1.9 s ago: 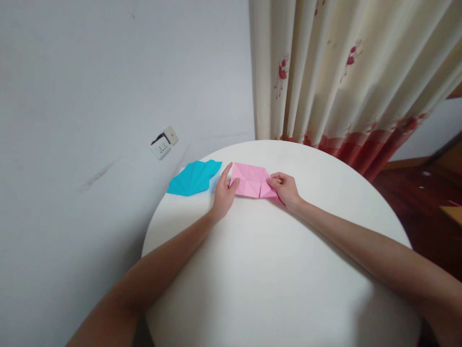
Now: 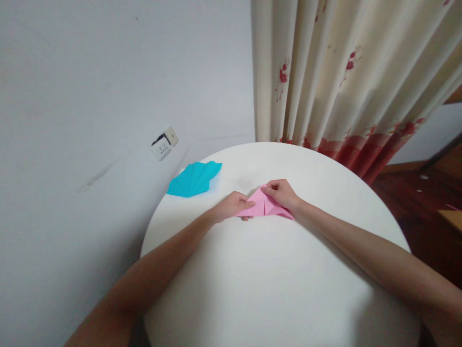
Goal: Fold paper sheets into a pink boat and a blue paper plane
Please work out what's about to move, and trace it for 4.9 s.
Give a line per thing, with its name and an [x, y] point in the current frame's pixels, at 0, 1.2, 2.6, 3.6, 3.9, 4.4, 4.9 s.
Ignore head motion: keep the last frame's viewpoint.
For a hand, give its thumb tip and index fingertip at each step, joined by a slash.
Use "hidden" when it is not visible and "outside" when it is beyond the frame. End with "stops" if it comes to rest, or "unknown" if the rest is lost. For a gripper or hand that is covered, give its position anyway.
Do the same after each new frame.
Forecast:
pink folded paper: [263, 204] [261, 202] [258, 202] [263, 219] [262, 222] [261, 216] [260, 210]
left hand: [259, 204]/[254, 213] [256, 207]/[261, 193] [258, 209]/[263, 194] [265, 229]/[269, 209] [264, 232]/[268, 210] [264, 227]/[266, 205] [261, 214]/[264, 197]
right hand: [260, 187]/[266, 195] [266, 195]/[257, 183] [261, 197]/[259, 186] [265, 217]/[265, 200] [264, 222]/[264, 203] [263, 218]/[263, 200] [263, 210]/[261, 194]

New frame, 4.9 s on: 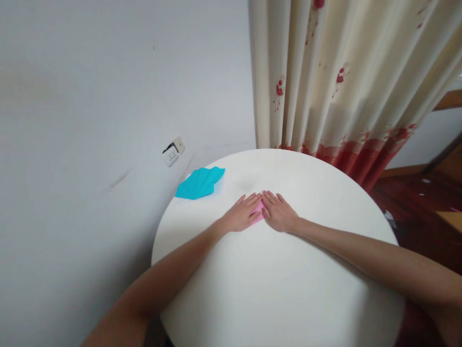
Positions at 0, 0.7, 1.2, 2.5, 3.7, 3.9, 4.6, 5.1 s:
pink folded paper: [261, 209] [260, 209] [264, 209] [255, 211] [262, 199] stops
left hand: [261, 212]/[264, 198] [261, 218]/[264, 201] [261, 218]/[266, 203] [254, 210]/[255, 197] [253, 209]/[254, 200] [258, 213]/[259, 201] [252, 208]/[254, 200] [250, 204]/[255, 200]
right hand: [263, 209]/[261, 195] [262, 209]/[262, 195] [276, 202]/[272, 187] [258, 215]/[253, 202] [265, 204]/[267, 192] [265, 205]/[266, 194] [268, 207]/[263, 195] [269, 202]/[263, 196]

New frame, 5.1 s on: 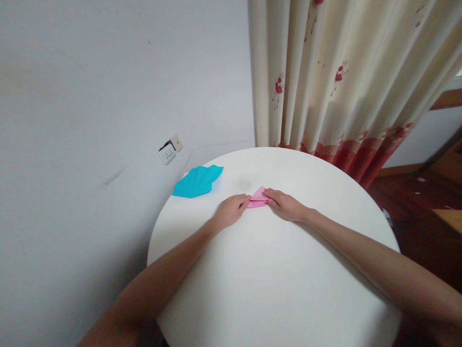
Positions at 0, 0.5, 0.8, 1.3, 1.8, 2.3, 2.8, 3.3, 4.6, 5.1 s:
left hand: [248, 202]/[253, 198] [248, 201]/[252, 197] [248, 204]/[252, 197] [249, 205]/[255, 198] [249, 203]/[255, 199] [249, 200]/[253, 194] [247, 196]/[250, 188] [249, 193]/[253, 188] [254, 200]/[254, 188] [255, 203]/[254, 201]

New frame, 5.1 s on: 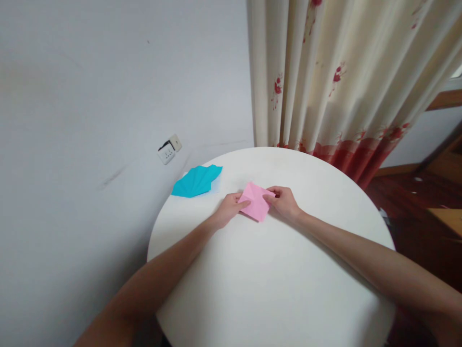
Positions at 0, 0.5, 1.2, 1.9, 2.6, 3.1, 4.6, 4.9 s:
pink folded paper: [256, 201] [258, 209] [254, 205] [259, 207] stops
left hand: [254, 202]/[253, 200] [255, 202]/[251, 197] [248, 195]/[249, 190] [260, 216]/[262, 198] [258, 215]/[259, 197] [249, 209]/[251, 196] [259, 217]/[263, 200] [257, 211]/[260, 199]
right hand: [264, 196]/[264, 196] [260, 198]/[264, 200] [263, 199]/[261, 190] [268, 202]/[264, 196] [258, 208]/[257, 195] [259, 209]/[255, 197] [268, 200]/[268, 188] [259, 207]/[255, 194]

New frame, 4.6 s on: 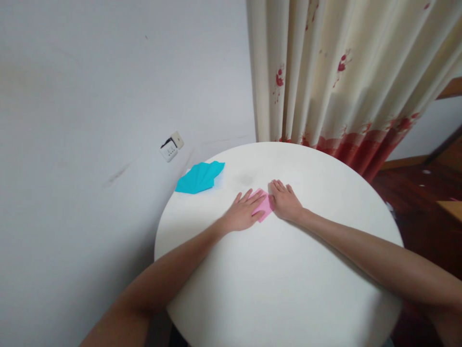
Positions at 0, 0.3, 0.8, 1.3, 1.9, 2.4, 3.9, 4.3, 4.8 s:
left hand: [263, 212]/[266, 195] [260, 206]/[263, 195] [260, 206]/[259, 190] [254, 201]/[253, 190] [260, 205]/[263, 193] [266, 213]/[262, 192] [255, 202]/[260, 191] [264, 214]/[263, 192] [264, 213]/[260, 192]
right hand: [271, 195]/[271, 183] [262, 202]/[258, 189] stops

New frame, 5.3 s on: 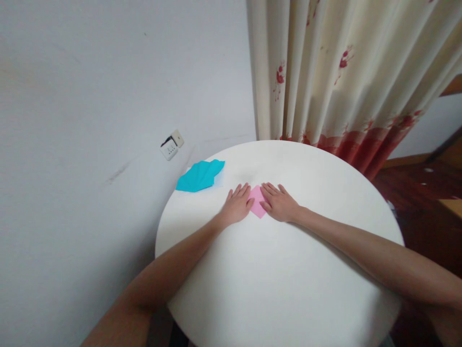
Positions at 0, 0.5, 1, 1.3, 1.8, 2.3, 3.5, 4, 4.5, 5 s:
left hand: [253, 199]/[253, 187] [255, 199]/[260, 187] [263, 211]/[263, 192] [262, 212]/[266, 195] [257, 203]/[255, 189] [255, 201]/[249, 187] [247, 195]/[245, 185] [254, 206]/[252, 187] [251, 206]/[250, 194] [251, 204]/[250, 202]

